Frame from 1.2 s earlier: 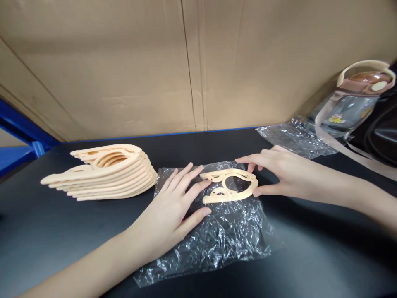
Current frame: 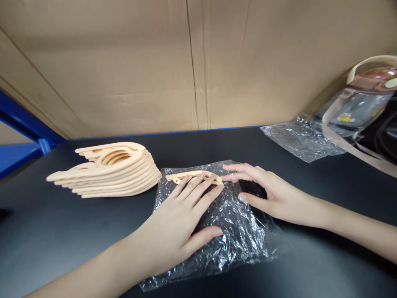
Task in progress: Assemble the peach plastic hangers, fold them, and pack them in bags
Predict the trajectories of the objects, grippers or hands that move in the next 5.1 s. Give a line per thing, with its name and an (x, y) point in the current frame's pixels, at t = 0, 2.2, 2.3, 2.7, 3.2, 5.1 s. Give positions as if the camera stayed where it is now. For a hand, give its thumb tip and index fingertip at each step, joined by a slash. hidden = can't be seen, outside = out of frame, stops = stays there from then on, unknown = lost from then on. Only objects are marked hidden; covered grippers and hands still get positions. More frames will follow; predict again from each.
peach folding hanger: (197, 184) (192, 191) (192, 191) (192, 188) (192, 187) (192, 185)
left hand: (221, 230)/(224, 189) (210, 238)/(208, 250) unknown
right hand: (239, 195)/(222, 170) (241, 201)/(220, 173) (241, 201)/(219, 175) (243, 203)/(219, 179) (240, 205)/(219, 174) (249, 185)/(236, 181)

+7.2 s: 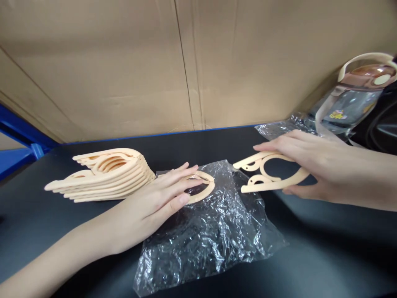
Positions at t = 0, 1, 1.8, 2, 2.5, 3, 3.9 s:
peach folding hanger: hidden (265, 196) (238, 219) (228, 219) (223, 228) (205, 231) (190, 237)
left hand: (190, 197)/(206, 178) (191, 206)/(204, 185) (195, 261)/(206, 186) (196, 262)/(208, 185) (197, 272)/(206, 185) (197, 271)/(206, 186) (173, 267)/(202, 188)

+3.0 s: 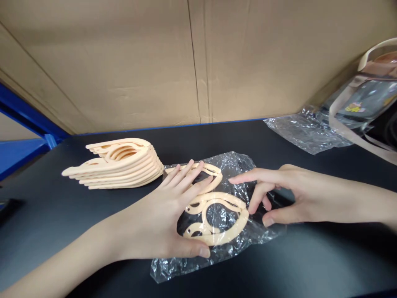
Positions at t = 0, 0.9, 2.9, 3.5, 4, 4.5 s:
peach folding hanger: (215, 218) (200, 224) (197, 222) (196, 222) (202, 223) (202, 223)
peach folding hanger: (113, 155) (113, 155) (113, 155) (113, 155) (139, 154) (184, 154)
left hand: (207, 255)/(215, 176) (183, 252)/(211, 178) (105, 172)/(110, 134) (107, 168)/(114, 134) unknown
right hand: (264, 227)/(226, 179) (256, 193)/(235, 160) (257, 203)/(227, 160) (235, 227)/(215, 177) (243, 207)/(215, 175) (264, 171)/(259, 140)

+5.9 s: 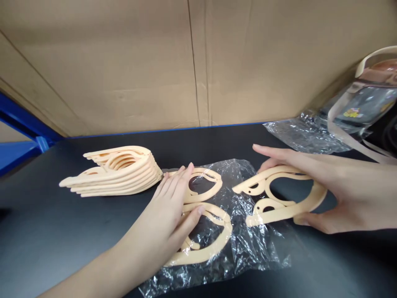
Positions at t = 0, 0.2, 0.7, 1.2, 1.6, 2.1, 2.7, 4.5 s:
peach folding hanger: (198, 185) (198, 185) (198, 185) (206, 194) hidden hidden hidden hidden
peach folding hanger: (202, 233) (202, 233) (202, 233) (212, 248) (212, 249) (212, 246) (206, 239) (206, 239)
peach folding hanger: (280, 195) (261, 189) (234, 190) (216, 192) (208, 195) (209, 194) (209, 189) (208, 187)
clear plastic bag: (220, 225) (222, 229) (225, 234) (229, 238) (229, 240) (230, 237) (224, 232) (223, 230)
left hand: (199, 206)/(197, 166) (199, 209)/(196, 167) (199, 204)/(203, 175) (184, 196)/(186, 163) (171, 199)/(178, 163) (180, 204)/(178, 162) (180, 201)/(174, 193) (175, 192)/(181, 180)
right hand: (296, 213)/(265, 148) (272, 214)/(247, 147) (252, 206)/(235, 157) (243, 202)/(233, 159) (241, 200)/(231, 166) (244, 198)/(232, 167) (244, 192)/(233, 166) (244, 192)/(233, 168)

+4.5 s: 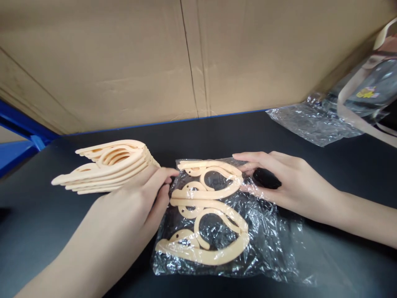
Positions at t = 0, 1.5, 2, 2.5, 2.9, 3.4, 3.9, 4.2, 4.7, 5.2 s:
peach folding hanger: (207, 233) (229, 251) (228, 252) (224, 247) (219, 244) (216, 237) stops
peach folding hanger: (207, 180) (214, 191) (213, 193) (212, 189) (210, 187) (209, 185) (206, 183) stops
peach folding hanger: (105, 159) (105, 159) (105, 159) (105, 159) (105, 159) (105, 159) (105, 159) (105, 159) (106, 158) (121, 125)
clear plastic bag: (225, 223) (247, 228) (247, 231) (245, 228) (240, 226) (242, 222) (241, 218) stops
left hand: (172, 186)/(179, 174) (186, 186)/(194, 177) (182, 187)/(191, 174) (182, 186)/(190, 172) (168, 184)/(188, 172) (163, 191)/(187, 174) (154, 163)/(157, 129) (94, 174)/(98, 132) (89, 168)/(99, 138) (119, 155)/(100, 102)
right hand: (246, 183)/(234, 159) (248, 189)/(232, 161) (247, 184)/(232, 159) (247, 181)/(231, 160) (246, 181)/(232, 160) (257, 164)/(249, 165) (269, 151)/(252, 134) (267, 154)/(252, 142) (266, 156)/(250, 144) (271, 159)/(255, 137)

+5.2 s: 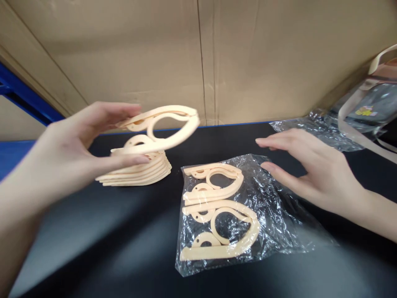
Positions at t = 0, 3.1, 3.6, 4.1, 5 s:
peach folding hanger: (158, 130) (291, 191) hidden hidden (226, 210)
clear plastic bag: (242, 215) (233, 205) (234, 204) (232, 205) (230, 201)
left hand: (148, 152)/(136, 111) (203, 188)/(215, 171) (206, 191)/(214, 171) (210, 213)/(216, 171) (189, 265)/(203, 172)
right hand: (270, 164)/(257, 145) (294, 198)/(285, 187) unknown

